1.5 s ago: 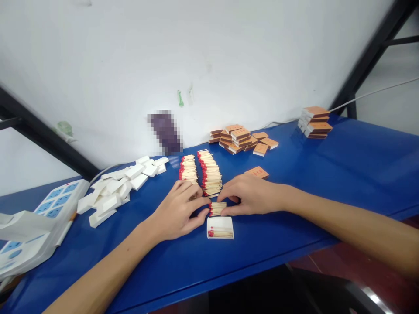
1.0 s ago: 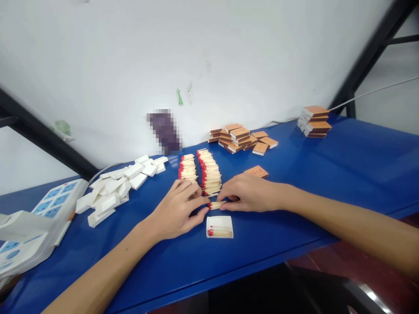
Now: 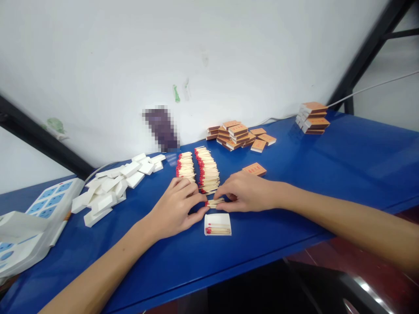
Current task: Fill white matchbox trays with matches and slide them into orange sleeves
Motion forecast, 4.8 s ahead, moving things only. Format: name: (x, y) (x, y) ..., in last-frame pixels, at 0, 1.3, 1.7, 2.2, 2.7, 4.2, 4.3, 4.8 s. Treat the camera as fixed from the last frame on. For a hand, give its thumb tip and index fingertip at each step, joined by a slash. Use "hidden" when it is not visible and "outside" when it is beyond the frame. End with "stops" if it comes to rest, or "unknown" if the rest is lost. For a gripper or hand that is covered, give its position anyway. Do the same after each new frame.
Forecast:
right hand: (217, 208)/(219, 206) (223, 202)/(223, 204) (223, 202)/(226, 203) (222, 203)/(225, 203) (223, 201)/(225, 201) (221, 201)/(226, 202) (221, 201)/(227, 202) (221, 208)/(225, 208)

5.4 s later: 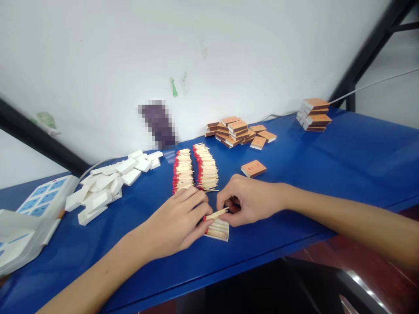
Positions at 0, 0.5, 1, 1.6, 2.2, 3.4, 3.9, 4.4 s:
white matchbox tray: (217, 229) (215, 223) (213, 214) (209, 210) (212, 207) stops
small bunch of red-tipped matches: (216, 215) (215, 212) (214, 212) (210, 208) (214, 205) (214, 209) stops
left hand: (212, 218)/(210, 220) (215, 228)/(211, 221) (214, 221)/(210, 210) (212, 212)/(208, 210) (211, 212)/(210, 210) (214, 218)/(211, 208) stops
right hand: (225, 220)/(225, 220) (224, 215)/(227, 215) (219, 213)/(222, 212) (218, 213)/(215, 211) (220, 209)/(220, 205) (224, 207)/(220, 211) (222, 210)/(223, 212) (217, 209)/(220, 210)

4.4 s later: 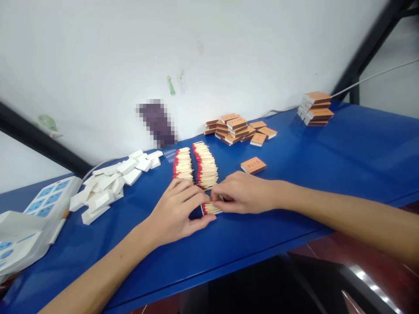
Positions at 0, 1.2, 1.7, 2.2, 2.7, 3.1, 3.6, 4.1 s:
left hand: (213, 215)/(209, 206) (196, 196)/(204, 195) (209, 223)/(207, 205) (196, 198)/(204, 194) (184, 198)/(180, 213) (189, 189)/(186, 198) (192, 195)/(197, 196) (193, 194)/(198, 194)
right hand: (216, 207)/(220, 208) (219, 191)/(219, 195) (218, 194)/(220, 196) (220, 192)/(219, 195) (219, 193)/(220, 196) (218, 192)/(219, 194) (220, 190)/(222, 193) (218, 193)/(218, 194)

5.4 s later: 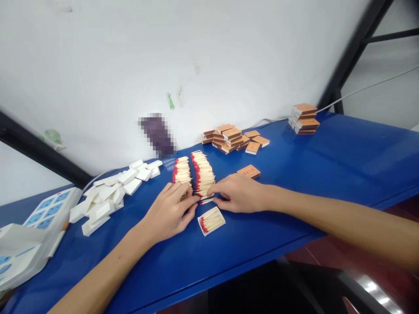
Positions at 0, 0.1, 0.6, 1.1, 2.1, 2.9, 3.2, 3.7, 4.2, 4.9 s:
right hand: (217, 201)/(214, 201) (217, 201)/(216, 202) (217, 202)/(214, 202) (217, 201)/(217, 203) (216, 199)/(217, 202) (217, 197)/(220, 200) (217, 197)/(222, 201) (217, 196)/(220, 200) (217, 197)/(222, 201) (221, 195)/(223, 199)

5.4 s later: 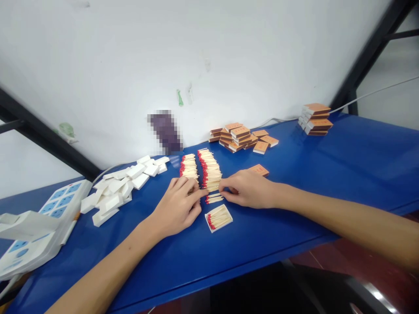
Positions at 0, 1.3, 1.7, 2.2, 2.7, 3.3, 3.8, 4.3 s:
right hand: (227, 194)/(229, 198) (226, 195)/(229, 199) (225, 194)/(226, 198) (225, 194)/(223, 199) (226, 196)/(223, 200) (226, 194)/(218, 196) (226, 193)/(225, 200) (226, 194)/(225, 200)

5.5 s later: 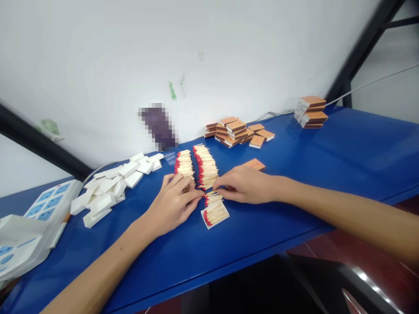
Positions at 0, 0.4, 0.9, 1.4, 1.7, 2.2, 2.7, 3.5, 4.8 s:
left hand: (197, 196)/(203, 196) (199, 195)/(202, 196) (200, 194)/(203, 195) (202, 198)/(209, 188) (205, 203)/(209, 192) (201, 201)/(209, 195) (202, 216)/(211, 204) (205, 225)/(215, 206) (206, 225)/(207, 212)
right hand: (220, 192)/(216, 195) (223, 190)/(219, 194) (223, 193)/(220, 194) (215, 202)/(216, 195) (218, 209)/(213, 196) (215, 204)/(212, 196) (219, 201)/(217, 195) stops

